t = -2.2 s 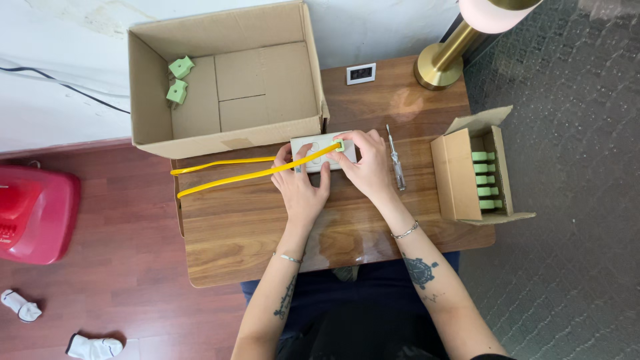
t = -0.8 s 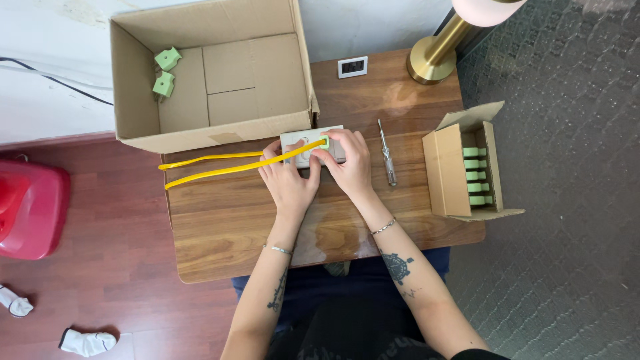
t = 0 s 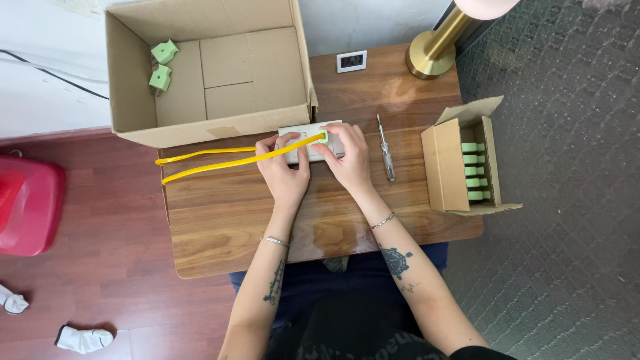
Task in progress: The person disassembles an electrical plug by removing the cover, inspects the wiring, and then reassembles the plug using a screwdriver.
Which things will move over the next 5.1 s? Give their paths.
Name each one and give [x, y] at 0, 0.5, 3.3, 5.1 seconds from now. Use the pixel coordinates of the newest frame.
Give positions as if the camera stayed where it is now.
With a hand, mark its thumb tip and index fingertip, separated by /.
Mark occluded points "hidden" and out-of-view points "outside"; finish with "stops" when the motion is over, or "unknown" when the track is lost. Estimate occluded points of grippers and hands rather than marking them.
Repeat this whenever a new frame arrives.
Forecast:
left hand: [303, 146]/[297, 136] [299, 150]/[297, 137] [318, 152]/[301, 130] [317, 151]/[299, 130]

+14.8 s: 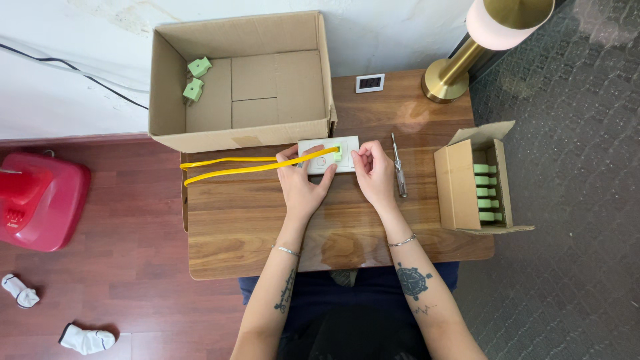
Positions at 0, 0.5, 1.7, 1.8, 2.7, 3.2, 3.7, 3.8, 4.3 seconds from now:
left hand: [337, 167]/[321, 147] [337, 166]/[322, 146] [337, 166]/[323, 146] [336, 166]/[323, 146] [334, 163]/[323, 143] [321, 158]/[312, 140] [325, 159]/[311, 144] [326, 159]/[312, 143] [331, 163]/[319, 143]
right hand: [354, 152]/[361, 156] [354, 152]/[360, 156] [352, 154]/[360, 155] [348, 156]/[359, 157] [333, 159]/[350, 162] [333, 159]/[350, 162] [332, 160]/[347, 160] stops

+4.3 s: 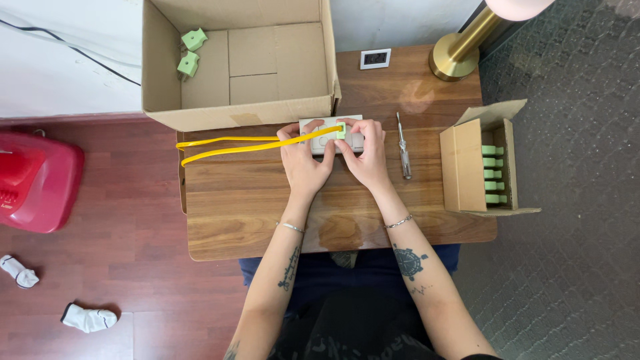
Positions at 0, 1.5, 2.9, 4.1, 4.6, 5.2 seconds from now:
green plug with yellow cord: [341, 131] [341, 131] [345, 127] [362, 186] [363, 180] [362, 179]
left hand: [335, 143]/[322, 122] [342, 146]/[324, 120] [342, 148]/[323, 123] [361, 193]/[360, 180] [363, 188]/[359, 177] [364, 188]/[358, 175]
right hand: [337, 140]/[354, 136] [337, 138]/[357, 113] [342, 132]/[359, 121] [377, 184]/[386, 187] [407, 160]/[410, 159] [401, 163]/[411, 160]

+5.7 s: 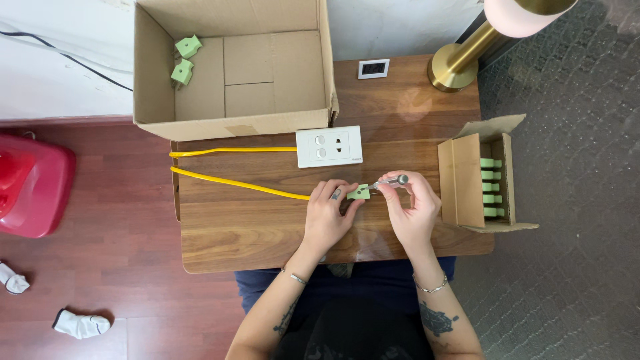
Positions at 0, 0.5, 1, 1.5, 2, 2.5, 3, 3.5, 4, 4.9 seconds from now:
clear-handled tester screwdriver: [385, 183] [380, 181] [371, 181] [370, 189] [376, 193] [381, 188] [371, 191] [372, 189] [367, 203] [372, 198]
right hand: [379, 183]/[389, 178] [371, 179]/[383, 176] [359, 179]/[371, 175] [361, 188]/[364, 188] [374, 192]/[365, 177] [369, 189]/[378, 183] [369, 188]/[361, 185] [367, 190]/[363, 185] [354, 213]/[364, 188] [356, 204]/[369, 190]

